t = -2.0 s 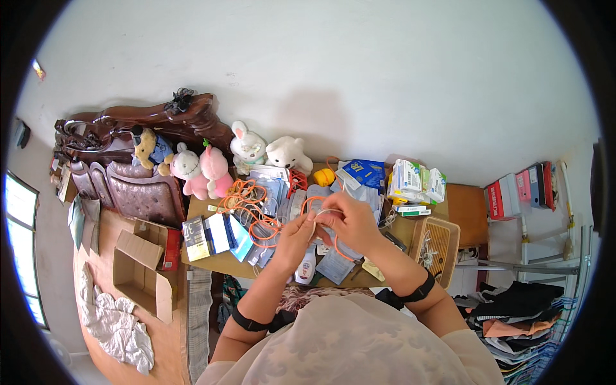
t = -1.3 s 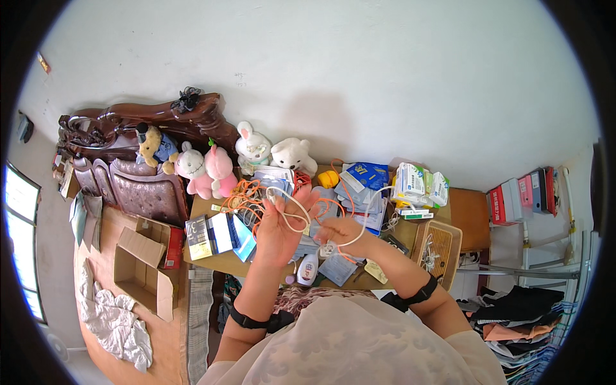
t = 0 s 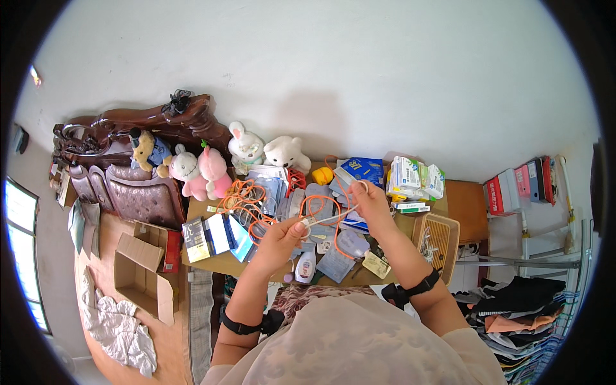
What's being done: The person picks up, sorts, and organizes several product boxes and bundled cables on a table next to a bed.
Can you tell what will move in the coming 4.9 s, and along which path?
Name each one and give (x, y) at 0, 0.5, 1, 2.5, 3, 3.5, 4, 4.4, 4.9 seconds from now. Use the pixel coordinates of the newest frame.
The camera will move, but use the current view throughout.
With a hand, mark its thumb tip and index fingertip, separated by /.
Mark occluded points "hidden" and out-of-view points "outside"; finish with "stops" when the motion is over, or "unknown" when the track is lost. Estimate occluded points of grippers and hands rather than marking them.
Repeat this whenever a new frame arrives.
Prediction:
white charging cable: (329, 216) (292, 219) (321, 236) (325, 242) (317, 211) (324, 214) (333, 222) (344, 217) (396, 218)
left hand: (302, 221)/(302, 238) (264, 199)/(285, 208) (327, 235)/(331, 234) (319, 224)/(315, 222) (313, 215)/(313, 202) (319, 214)/(313, 214) (329, 233)/(324, 233) (338, 233)/(334, 223) (364, 242)/(364, 240)
right hand: (345, 194)/(340, 196) (311, 220)/(307, 228) (321, 220)/(322, 213) (322, 225)/(328, 223) (322, 228)/(320, 219) (322, 230)/(325, 221) (333, 233)/(339, 234) (344, 219)/(342, 222) (371, 226)/(367, 227)

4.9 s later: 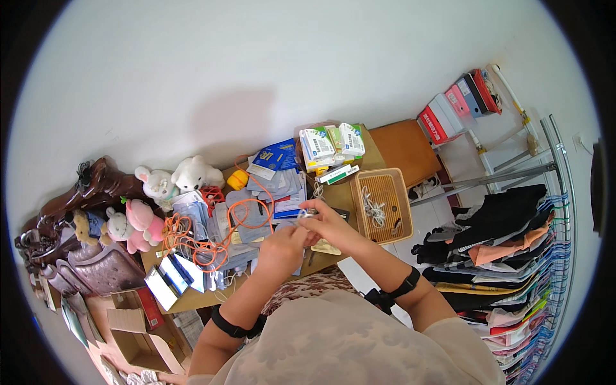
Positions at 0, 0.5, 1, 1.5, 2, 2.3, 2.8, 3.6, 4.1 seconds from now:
white charging cable: (306, 215) (383, 200) (377, 202) (377, 202) hidden hidden hidden hidden hidden
bundled white cable: (318, 191) (318, 191) (318, 191) (324, 212) (385, 202) (384, 202) hidden hidden hidden
thick gray-white cable: (227, 284) (227, 284) (227, 284) (227, 284) (227, 284) (227, 284) (219, 276) (236, 193) (206, 221)
left hand: (301, 239)/(300, 238) (263, 261)/(260, 251) (239, 303)/(236, 298) (314, 233)/(304, 218) (287, 244)/(283, 242) (246, 299)/(240, 297) (209, 286)/(217, 284) (176, 232)/(199, 232) (157, 234)/(173, 217)
right hand: (302, 220)/(302, 220) (387, 201)/(391, 196) (341, 206)/(336, 201) (340, 207)/(333, 212) (380, 208)/(381, 205) (304, 263)/(302, 259) (219, 272)/(218, 271) (274, 154)/(268, 171) (286, 214)/(277, 215)

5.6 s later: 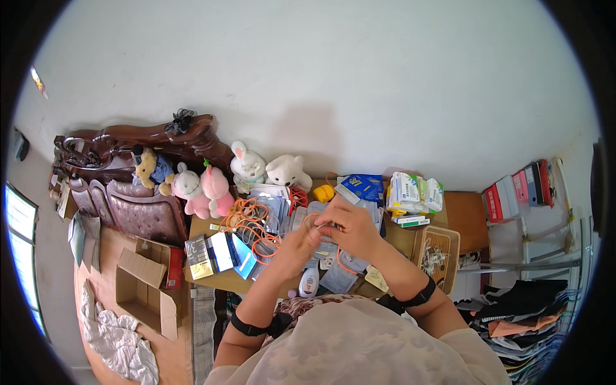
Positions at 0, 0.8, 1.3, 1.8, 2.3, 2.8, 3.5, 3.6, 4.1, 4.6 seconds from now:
thick gray-white cable: (316, 223) (300, 202) (297, 228) (316, 225) (289, 231) (338, 250) (328, 240) (328, 240) (331, 244) (334, 239)
left hand: (322, 235)/(325, 239) (279, 204)/(288, 218) (285, 209)/(297, 216) (329, 236)/(329, 239) (262, 206)/(280, 222) (353, 262)/(344, 259) (339, 258)/(342, 242) (338, 256)/(338, 239) (334, 257)/(329, 235) (338, 248)/(330, 236)
right hand: (319, 227)/(321, 218) (320, 220)/(321, 221) (309, 242)/(316, 241) (322, 227)/(330, 224) (320, 247)/(324, 252) (322, 225)/(324, 223) (317, 240)/(317, 224) (313, 254)/(313, 238) (329, 227)/(346, 230) (332, 226)/(340, 224)

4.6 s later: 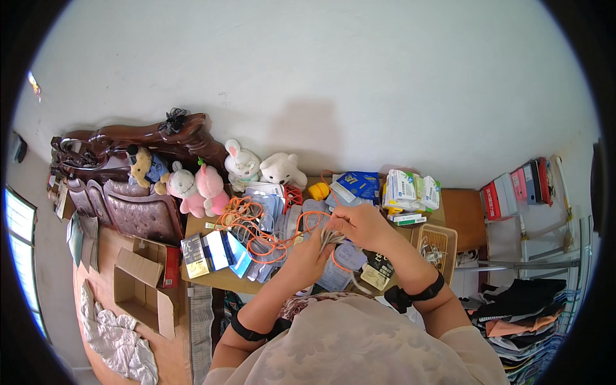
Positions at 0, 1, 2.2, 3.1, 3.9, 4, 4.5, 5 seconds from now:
thick gray-white cable: (330, 238) (325, 238) (323, 214) (325, 219) (396, 242) (413, 239) (432, 251) (432, 251)
long orange cable: (252, 226) (252, 226) (252, 226) (252, 226) (252, 226) (252, 226) (252, 226) (340, 214)
left hand: (334, 246)/(327, 234) (318, 242)/(320, 236) (311, 226)/(308, 218) (314, 242)/(321, 239) (370, 260)/(382, 252) (362, 257)/(371, 248) (316, 264)/(323, 260) (352, 212)/(351, 209)
right hand: (328, 225)/(336, 223) (322, 228)/(320, 220) (323, 228)/(324, 221) (336, 215)/(343, 206) (412, 225)/(405, 228) (424, 232)/(422, 233) (402, 258)/(405, 256) (360, 232)/(362, 213)

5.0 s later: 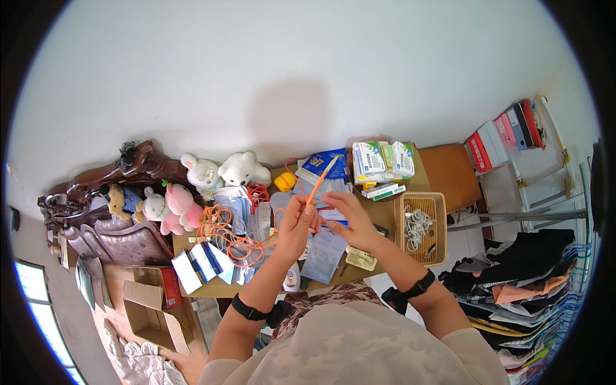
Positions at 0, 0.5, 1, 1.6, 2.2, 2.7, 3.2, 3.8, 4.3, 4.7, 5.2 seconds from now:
long orange cable: (306, 208) (256, 223) (286, 242) (235, 221) (196, 247) (290, 241) (267, 226) (267, 239) (216, 239) (197, 256) (278, 246)
left hand: (312, 206)/(313, 203) (173, 195)/(188, 178) (276, 221)/(291, 234) (181, 222)/(202, 200) (116, 254)/(121, 248) (277, 251)/(301, 249) (251, 221)/(256, 197) (243, 235)/(256, 221) (169, 242)/(186, 225) (152, 250)/(175, 244) (296, 262)/(291, 247)
right hand: (329, 223)/(328, 203) (314, 214)/(314, 213) (283, 214)/(292, 204) (286, 220)/(278, 211) (317, 235)/(320, 238) (276, 200)/(279, 194) (283, 225)/(288, 224) (276, 266)/(280, 260) (294, 245)/(300, 244) (304, 268)/(307, 260) (273, 251)/(283, 234)

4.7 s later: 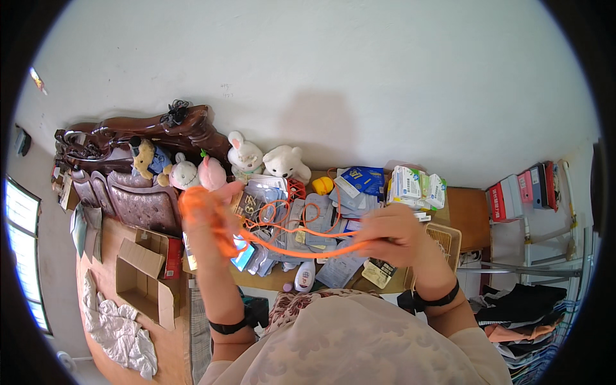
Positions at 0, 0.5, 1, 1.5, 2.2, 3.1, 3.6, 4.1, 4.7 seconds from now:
long orange cable: (226, 229) (311, 239) (144, 250) (216, 225) (310, 240) (293, 228) (247, 228) (279, 237) (323, 257)
left hand: (193, 207)/(217, 208) (333, 256)/(329, 241) (93, 263)/(106, 262) (193, 210)/(208, 205) (323, 250)/(327, 243) (288, 223)/(298, 219) (238, 209)/(246, 211) (290, 230)/(300, 229) (335, 275)/(339, 260)
right hand: (360, 256)/(363, 250) (317, 239)/(329, 225) (359, 212)/(362, 218) (462, 183)/(449, 180) (305, 233)/(311, 213) (313, 213)/(322, 217) (321, 254)/(322, 248) (317, 222)/(319, 228) (310, 234)/(307, 228)

